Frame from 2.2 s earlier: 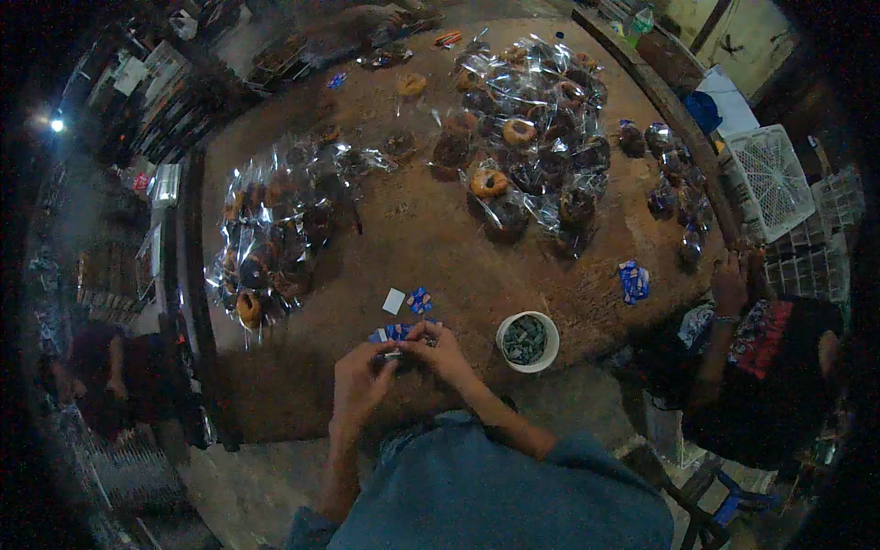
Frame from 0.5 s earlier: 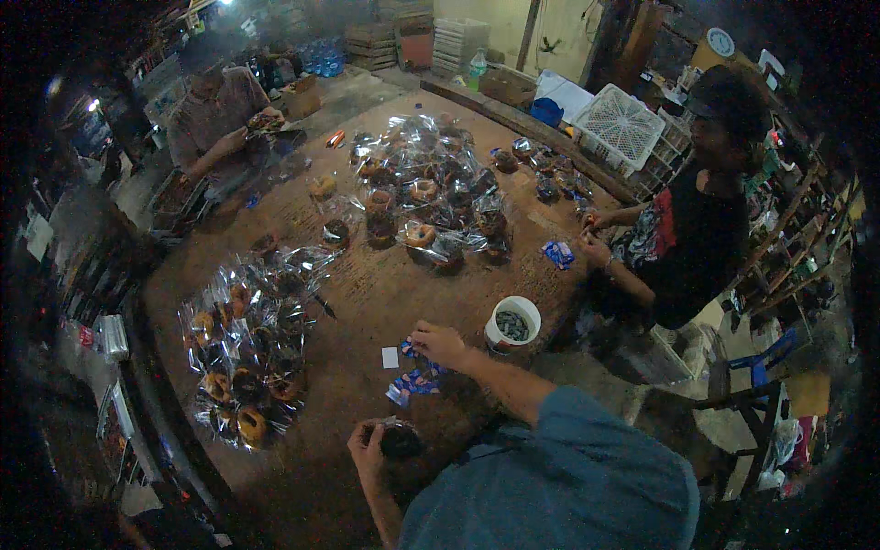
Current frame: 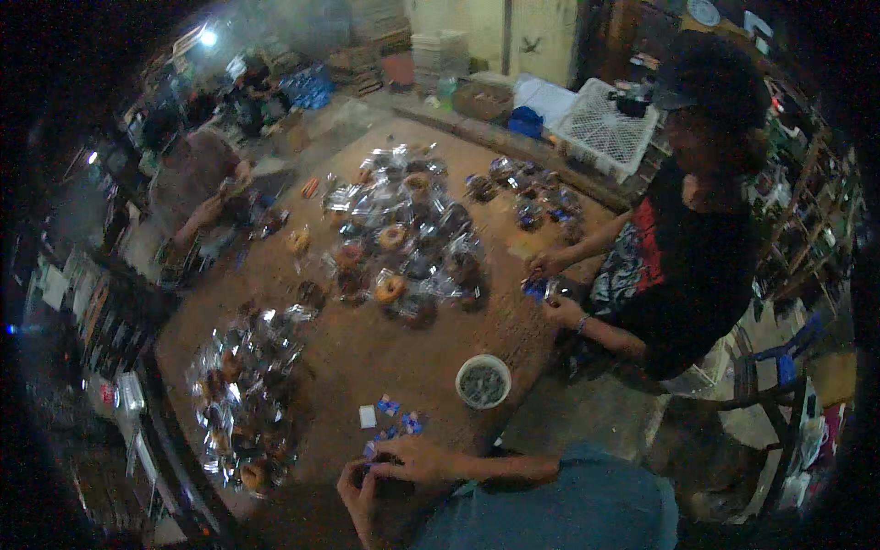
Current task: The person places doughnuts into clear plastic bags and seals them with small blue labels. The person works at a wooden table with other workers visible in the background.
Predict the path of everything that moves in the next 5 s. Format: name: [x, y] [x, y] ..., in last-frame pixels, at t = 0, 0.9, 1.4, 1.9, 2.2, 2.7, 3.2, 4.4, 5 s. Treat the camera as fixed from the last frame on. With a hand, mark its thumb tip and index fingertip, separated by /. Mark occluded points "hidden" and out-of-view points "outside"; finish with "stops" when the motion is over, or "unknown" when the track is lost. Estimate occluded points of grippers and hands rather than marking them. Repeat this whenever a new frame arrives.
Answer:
bagged chocolate doughnut: [393, 488] [419, 441] [410, 444] [403, 453] [384, 416] [421, 366] [425, 382] hidden hidden
bagged golden and chocolate doughnut: [389, 287] [389, 287] [389, 287] [389, 287] [389, 287] [389, 287] [389, 287] [390, 448] [420, 449]
small metal stapler: hidden [433, 405] [409, 412] [405, 396] [420, 401] hidden hidden [400, 453] [406, 433]
small blue label: [373, 452] [403, 422] [394, 427] [392, 432] [369, 395] [419, 343] [409, 361] hidden hidden
left hand: [371, 468]/[366, 460] [400, 426]/[398, 421] [405, 435]/[395, 426] [385, 439]/[385, 429] [361, 399]/[363, 394] [382, 308]/[374, 298] [396, 329]/[395, 309] [363, 452]/[373, 446] [382, 455]/[382, 447]
right hand: [378, 470]/[378, 458] [415, 417]/[413, 410] [395, 391]/[397, 406] [385, 382]/[378, 389] [401, 408]/[403, 390] [436, 377]/[435, 356] [442, 389]/[432, 368] [385, 452]/[383, 439] [390, 449]/[383, 427]

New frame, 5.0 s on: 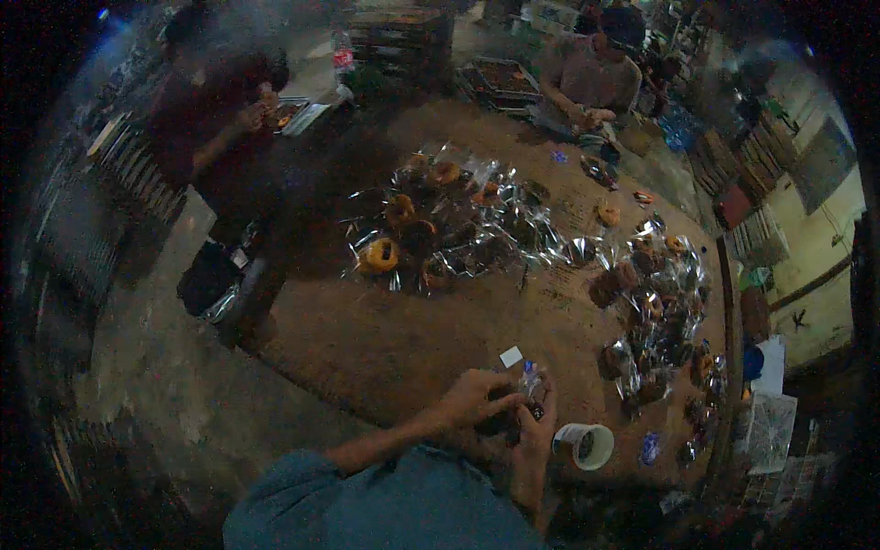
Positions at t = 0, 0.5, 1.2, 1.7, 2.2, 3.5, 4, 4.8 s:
bagged golden and chocolate doughnut: [500, 417] [506, 414] [501, 409] [487, 409] [471, 412] [446, 409] [444, 404] [468, 408]
small metal stapler: [536, 408] hidden hidden [509, 414] [507, 413] hidden hidden [503, 405]
small blue label with white back: [512, 356] [512, 356] [512, 356] [512, 356] [512, 356] [512, 356] [511, 361] [479, 380]
left hand: [511, 398]/[511, 392] [523, 389]/[526, 376] [514, 390]/[524, 387] [501, 389]/[505, 377] [481, 390]/[482, 384] [458, 394]/[456, 386] [450, 382]/[450, 377] [474, 386]/[477, 380]
right hand: [516, 401]/[528, 383] [534, 401]/[536, 395] [544, 390]/[544, 386] [493, 403]/[503, 392] [489, 397]/[500, 382] [505, 389]/[506, 383] [512, 364]/[521, 349] [492, 391]/[492, 384]

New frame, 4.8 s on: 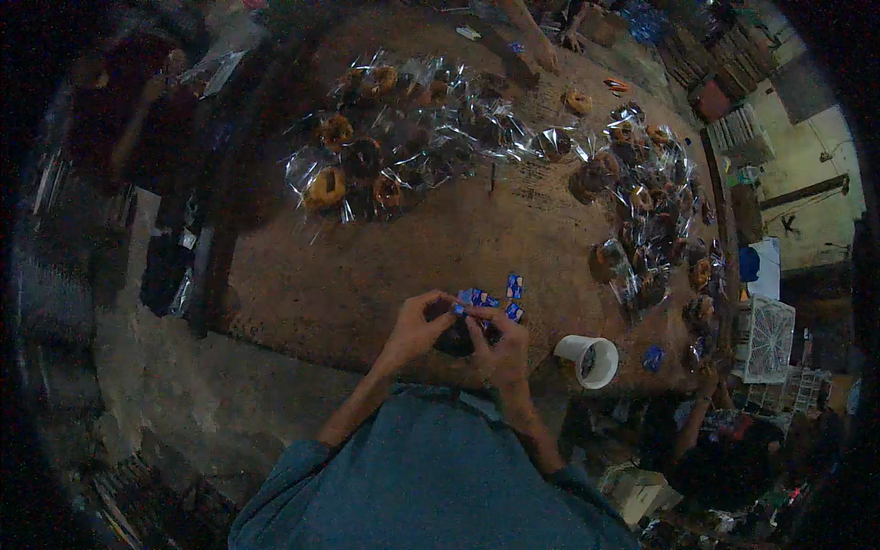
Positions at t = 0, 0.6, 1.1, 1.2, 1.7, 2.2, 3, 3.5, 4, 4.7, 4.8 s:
bagged golden and chocolate doughnut: [455, 337] [477, 347] [480, 347] [483, 348] [471, 347] [471, 356] hidden hidden hidden hidden hidden
bagged chocolate doughnut: [588, 183] [588, 183] [588, 183] [588, 183] [588, 183] [588, 183] [588, 183] [586, 223] [508, 341] [472, 343] [474, 349]
small metal stapler: [491, 333] [512, 335] [513, 335] [523, 330] [513, 336] [519, 330] [613, 335] [603, 344] [547, 331] [516, 334] [515, 336]
small blue label with white back: [458, 309] [492, 330] [496, 324] [495, 324] [488, 328] [489, 334] hidden hidden hidden hidden hidden
left hand: [454, 314]/[457, 306] [477, 332]/[476, 321] [480, 331]/[478, 323] [477, 332]/[476, 323] [467, 347]/[475, 326] [465, 333]/[469, 329] [540, 217]/[533, 207] [567, 234]/[560, 229] [501, 309]/[504, 304] [461, 298]/[464, 279] [464, 298]/[469, 284]
right hand: [475, 319]/[474, 311] [492, 333]/[489, 324] [498, 326]/[498, 315] [506, 318]/[507, 308] [505, 311]/[494, 318] [506, 305]/[501, 299] [617, 317]/[607, 311] [600, 327]/[590, 322] [533, 318]/[529, 320] [482, 329]/[485, 313] [486, 330]/[489, 313]

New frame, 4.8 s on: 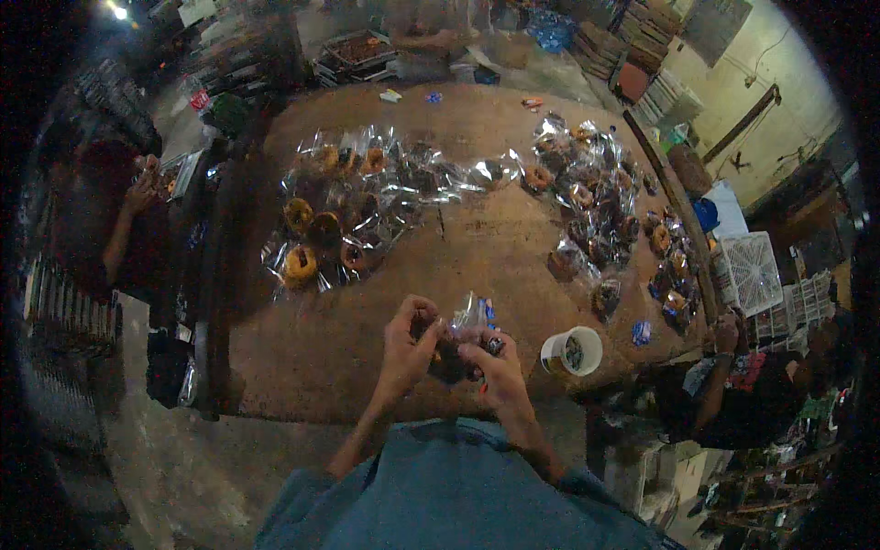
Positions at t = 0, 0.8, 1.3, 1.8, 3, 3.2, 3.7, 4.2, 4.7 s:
bagged chocolate doughnut: [451, 359] [475, 355] [469, 351] [455, 353] [428, 365] [430, 361] [439, 368] [437, 360] [439, 374]
small metal stapler: [491, 345] [491, 340] [496, 336] [495, 339] [493, 340] [493, 340] [473, 357] [473, 348] [478, 342]
small blue label: hidden hidden hidden hidden [478, 335] [487, 333] [446, 342] [444, 340] [432, 350]
left hand: [436, 325]/[437, 312] [455, 342]/[461, 323] [466, 343]/[465, 329] [455, 343]/[454, 335] [411, 345]/[410, 340] [415, 342]/[415, 337] [441, 353]/[440, 340] [442, 352]/[439, 343] [429, 356]/[430, 344]
right hand: [463, 347]/[463, 333] [465, 339]/[465, 334] [471, 333]/[475, 322] [478, 334]/[479, 332] [474, 343]/[485, 329] [485, 338]/[493, 329] [452, 354]/[449, 341] [453, 347]/[451, 337] [444, 352]/[445, 343]

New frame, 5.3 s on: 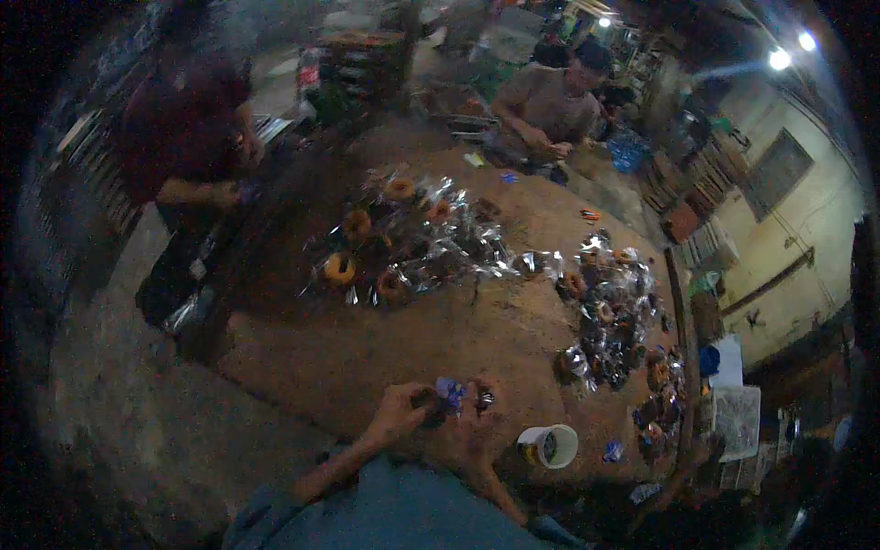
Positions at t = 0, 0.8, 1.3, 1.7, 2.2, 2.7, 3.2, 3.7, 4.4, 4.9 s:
bagged chocolate doughnut: [432, 408] [428, 427] [432, 410] [443, 422] [468, 438] [454, 428] [563, 380] [456, 379] hidden hidden
small metal stapler: [483, 399] [480, 418] hidden hidden hidden hidden hidden hidden [422, 376] [493, 351]
small blue label: [450, 395] [447, 413] [446, 396] [452, 399] [481, 425] [466, 416] [472, 393] [478, 370] hidden hidden
left hand: [434, 406]/[436, 395] [436, 426]/[443, 415] [439, 398]/[440, 392] [420, 386]/[422, 381] [421, 371]/[422, 346] [433, 378]/[427, 347] [417, 370]/[413, 363] [405, 367]/[398, 361] [399, 369]/[393, 362] [391, 375]/[383, 367]
right hand: [470, 388]/[469, 391] [486, 401]/[477, 403] [452, 396]/[454, 392] [449, 424]/[454, 413] [468, 434]/[481, 425] [469, 384]/[476, 377] [539, 371]/[533, 367] [479, 369]/[474, 367] [421, 370]/[420, 364] [535, 265]/[540, 277]

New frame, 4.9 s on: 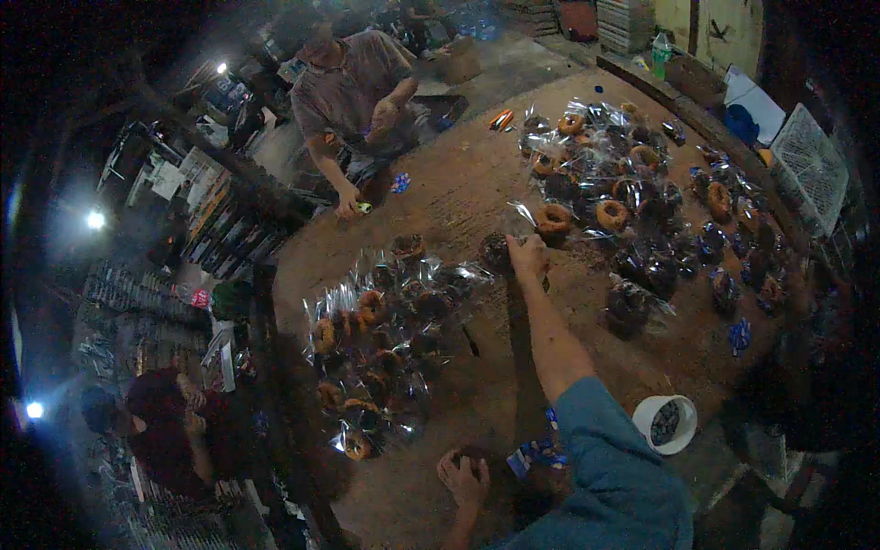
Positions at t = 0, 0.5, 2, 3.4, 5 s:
bagged chocolate-topped doughnut: [496, 252] [533, 309] [505, 510] [491, 503] [498, 520]
small metal stapler: [537, 386] [573, 300] [529, 489] hidden [523, 506]
small blue label: hidden hidden hidden [555, 430] [498, 500]
left hand: [481, 461]/[469, 461] [481, 459]/[470, 455] [495, 497]/[494, 492] [480, 495]/[481, 489] [491, 506]/[491, 499]
right hand: [505, 235]/[522, 236] [552, 294]/[556, 294] [506, 498]/[506, 483] [552, 435]/[557, 428] [506, 502]/[507, 494]

